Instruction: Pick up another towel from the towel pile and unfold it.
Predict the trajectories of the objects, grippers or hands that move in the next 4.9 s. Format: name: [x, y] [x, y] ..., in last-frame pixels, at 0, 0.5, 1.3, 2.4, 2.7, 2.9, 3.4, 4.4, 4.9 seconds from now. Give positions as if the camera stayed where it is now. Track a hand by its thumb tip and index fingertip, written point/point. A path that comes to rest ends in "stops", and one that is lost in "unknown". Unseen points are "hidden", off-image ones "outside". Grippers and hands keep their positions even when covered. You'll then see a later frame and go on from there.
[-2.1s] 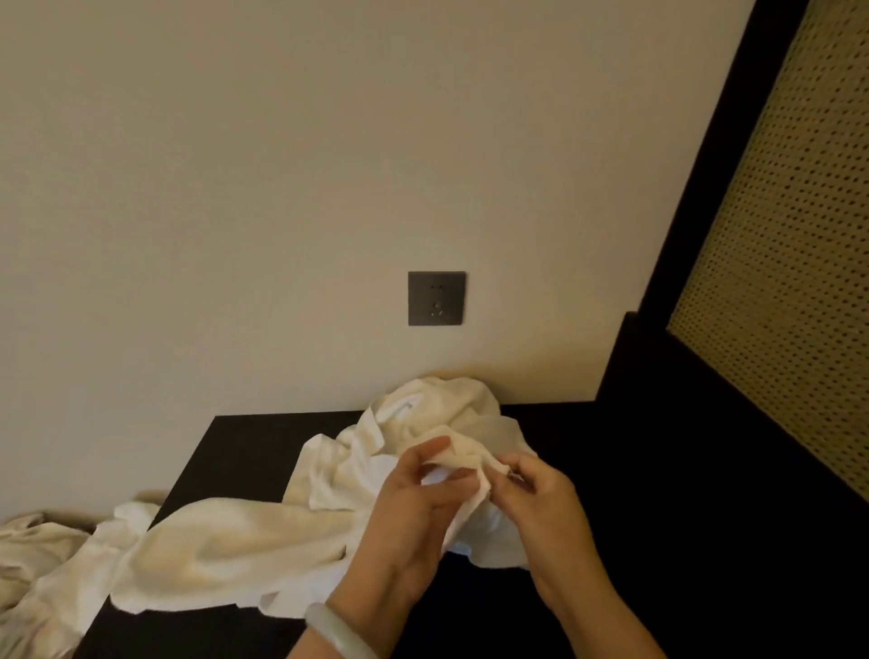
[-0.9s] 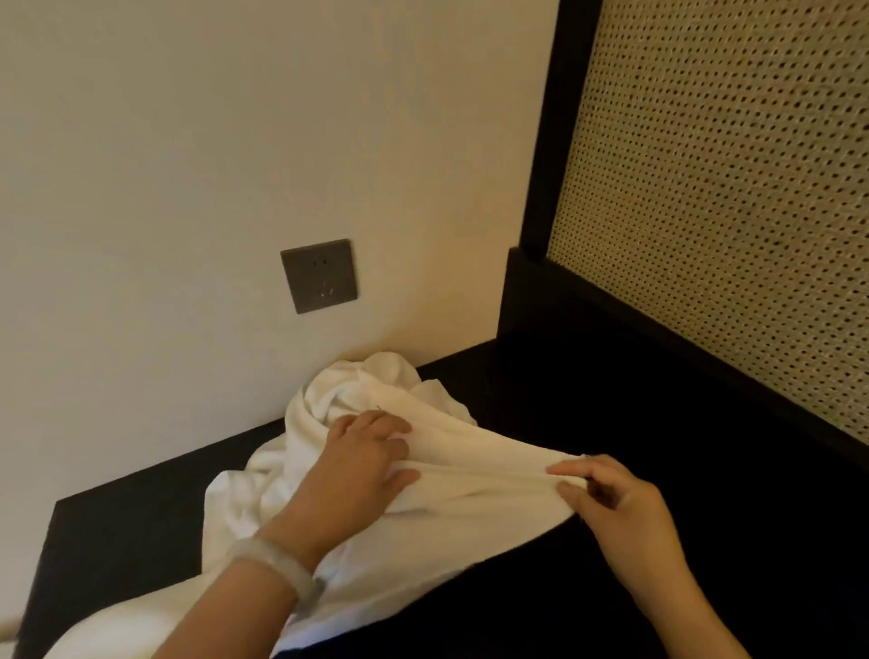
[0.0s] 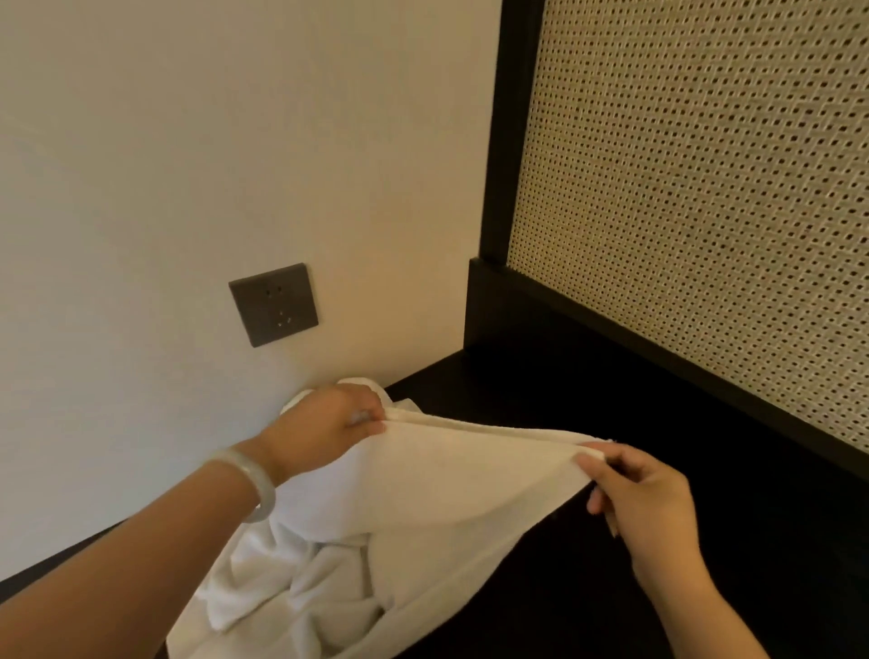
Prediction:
white towel: [380, 523] [331, 221] [346, 443] [324, 448] [318, 400] [243, 301] outside outside [271, 362]
left hand: [385, 424]/[386, 429] outside [257, 438]/[242, 454] [130, 393]/[120, 429] [104, 370]/[140, 373] outside unknown
right hand: [586, 453]/[579, 449] outside [404, 81]/[400, 70] [455, 145]/[455, 133] [475, 125]/[473, 112] [492, 29]/outside outside outside [462, 137]/[467, 130]

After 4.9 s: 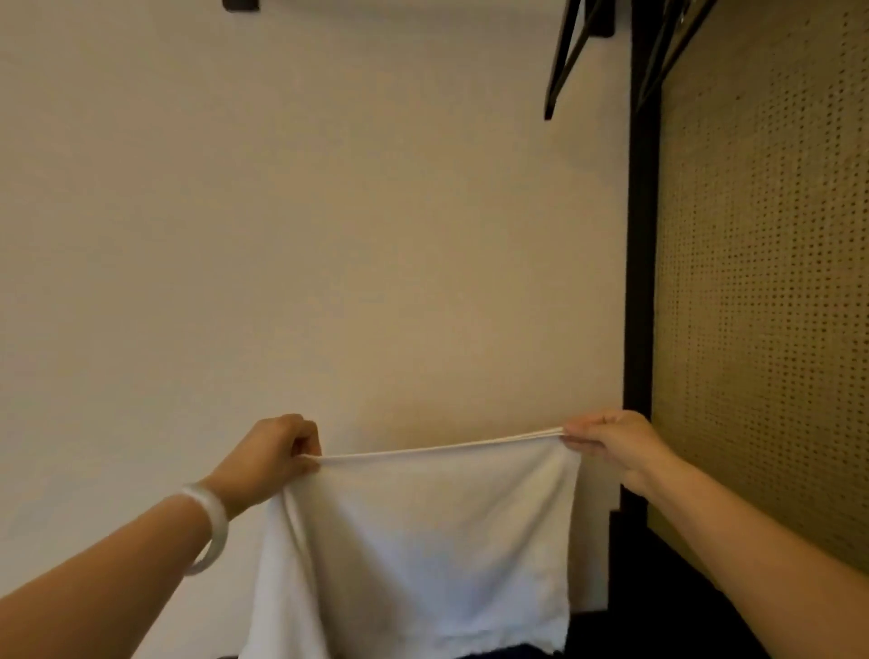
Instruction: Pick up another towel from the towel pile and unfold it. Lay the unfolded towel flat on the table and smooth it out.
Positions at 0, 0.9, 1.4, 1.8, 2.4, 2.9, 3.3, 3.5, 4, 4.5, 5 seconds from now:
white towel: [421, 550] outside outside outside outside outside outside outside outside outside outside
left hand: [306, 469]/[308, 466] outside outside outside outside outside outside outside outside outside outside
right hand: [564, 434]/[569, 430] outside outside outside outside outside outside outside outside outside outside

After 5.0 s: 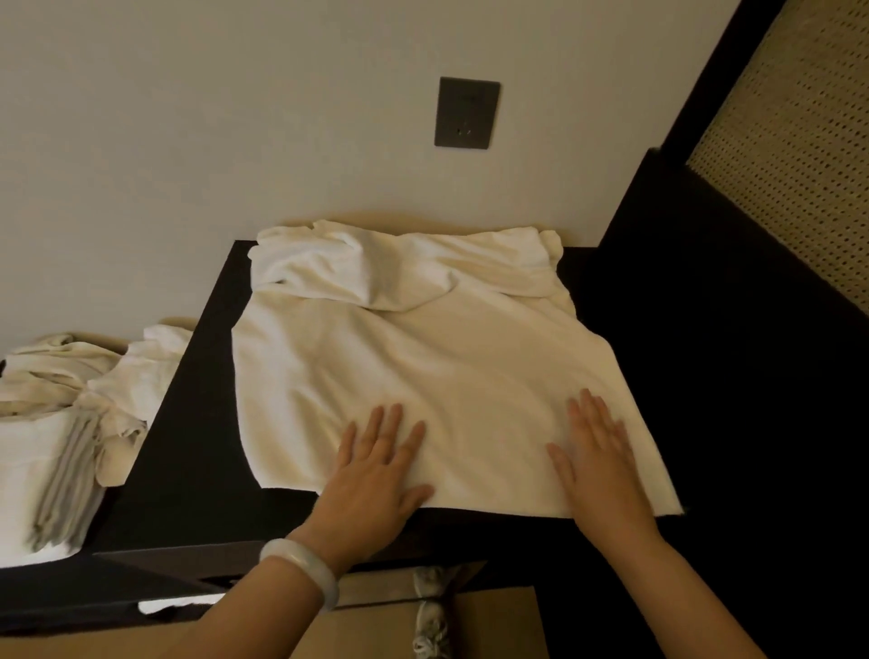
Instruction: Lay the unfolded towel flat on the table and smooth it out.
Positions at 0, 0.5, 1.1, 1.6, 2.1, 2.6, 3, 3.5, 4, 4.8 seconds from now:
white towel: [434, 367] [428, 363] [432, 365] [419, 369] [417, 371] [403, 386] [420, 375] [411, 388] [386, 393] [395, 382]
left hand: [430, 479]/[421, 414] [269, 479]/[240, 434] [264, 397]/[274, 404] [175, 466]/[164, 465] [166, 450]/[193, 466] [116, 475]/[71, 420] [141, 472]/[126, 420] [80, 524]/[99, 489] [43, 510]/[55, 496] [91, 490]/[101, 497]
right hand: [554, 439]/[577, 395] [399, 428]/[420, 379] [406, 428]/[417, 383] [409, 432]/[421, 384] [410, 430]/[420, 384] [410, 431]/[422, 383] [426, 434]/[431, 386] [416, 452]/[426, 399] [319, 528]/[328, 514] [362, 430]/[375, 384]

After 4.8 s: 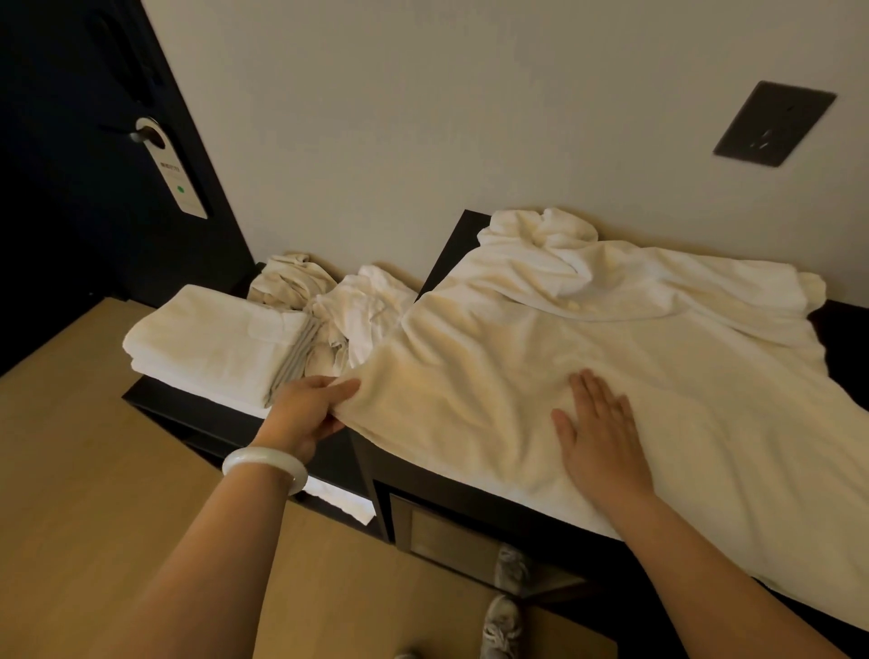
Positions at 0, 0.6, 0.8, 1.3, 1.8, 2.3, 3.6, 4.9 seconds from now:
white towel: [618, 380] [614, 392] [617, 381] [597, 384] [586, 387] [575, 387] [609, 396] [622, 391]
left hand: [356, 379]/[354, 387] [397, 362]/[397, 373] [447, 339]/[430, 367] [344, 325]/[366, 364] [364, 346]/[359, 356] [353, 357]/[345, 375] [648, 406]/[643, 364] [559, 394]/[549, 351]
right hand: [559, 414]/[579, 376] [627, 404]/[624, 388] [603, 404]/[606, 377] [600, 404]/[603, 376] [591, 407]/[599, 373] [585, 402]/[598, 364] outside [639, 396]/[638, 364]

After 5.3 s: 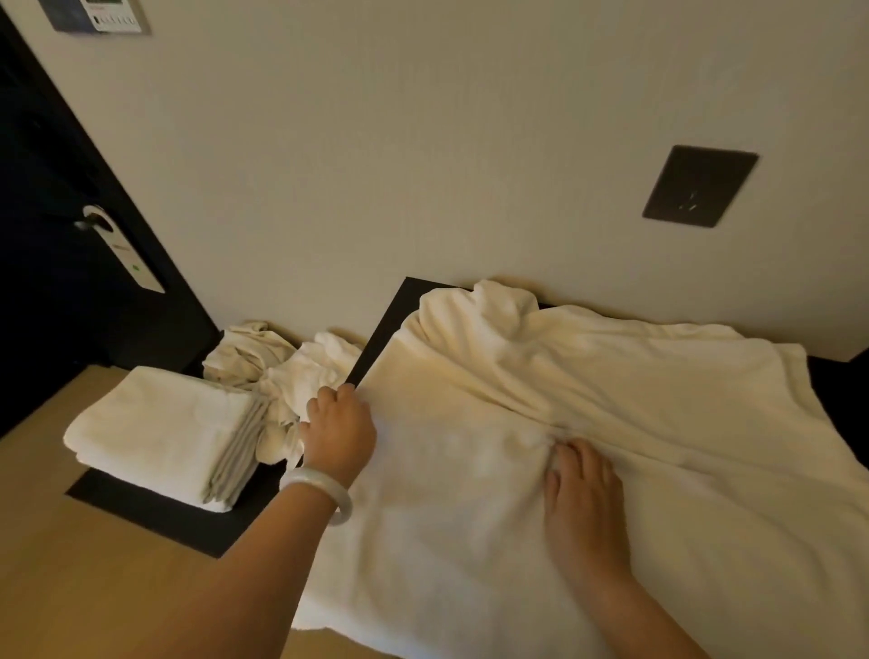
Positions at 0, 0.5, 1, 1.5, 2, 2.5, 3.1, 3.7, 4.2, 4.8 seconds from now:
white towel: [570, 469] [532, 472] [533, 475] [528, 470] [539, 470] [537, 445] [524, 434] [524, 420] [521, 419] [540, 428]
left hand: [354, 403]/[349, 397] [365, 401]/[371, 416] [326, 375]/[319, 389] [435, 415]/[432, 388] [437, 445]/[438, 403] [403, 404]/[408, 390] [356, 324]/[360, 327] [378, 312]/[367, 325] [349, 312]/[350, 328] [445, 364]/[441, 329]
right hand: [557, 477]/[557, 461] [557, 483]/[558, 459] [551, 478]/[563, 457] [538, 475]/[550, 453] [543, 478]/[551, 463] [563, 439]/[569, 428] [594, 345]/[595, 341] [559, 366]/[573, 329] [549, 362]/[556, 330] [587, 389]/[601, 363]

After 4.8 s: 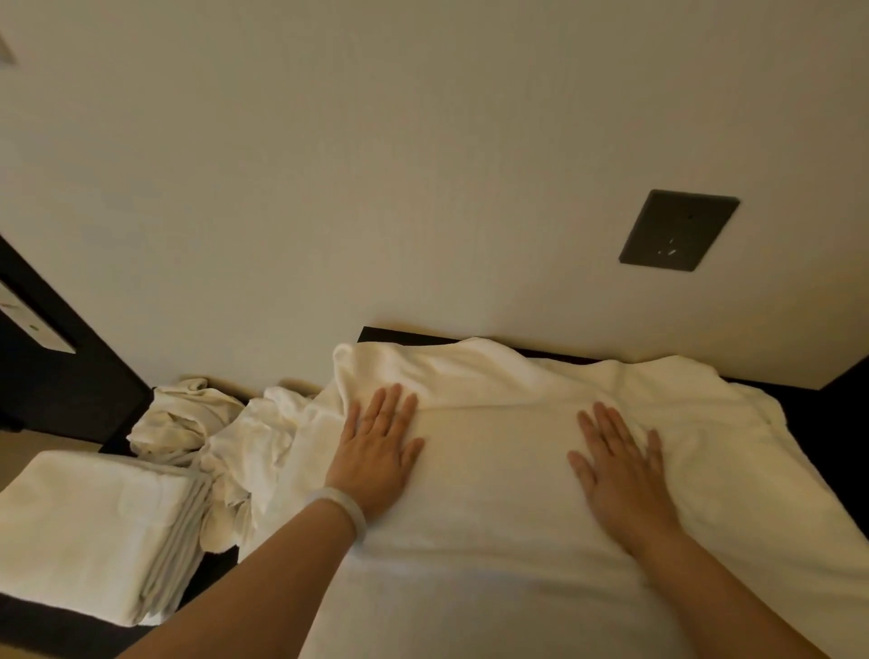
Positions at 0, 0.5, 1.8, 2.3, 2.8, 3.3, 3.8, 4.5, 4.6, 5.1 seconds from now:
white towel: [530, 503] [547, 563] [511, 503] [510, 486] [510, 490] [512, 498] [542, 498] [571, 486] [572, 474] [595, 459]
left hand: [417, 438]/[408, 392] [422, 532]/[414, 474] [358, 397]/[359, 394] [343, 360]/[340, 363] [362, 396]/[353, 371] [410, 416]/[396, 375] [559, 455]/[549, 405] [650, 472]/[612, 435] [644, 468]/[609, 448] [653, 431]/[617, 401]
right hand: [575, 452]/[585, 416] [621, 562]/[624, 498] [570, 448]/[564, 426] [553, 409]/[570, 404] [567, 406]/[564, 386] [513, 434]/[534, 393] [578, 441]/[600, 399] [845, 475]/[849, 472] [808, 451]/[811, 465] [807, 422]/[812, 400]

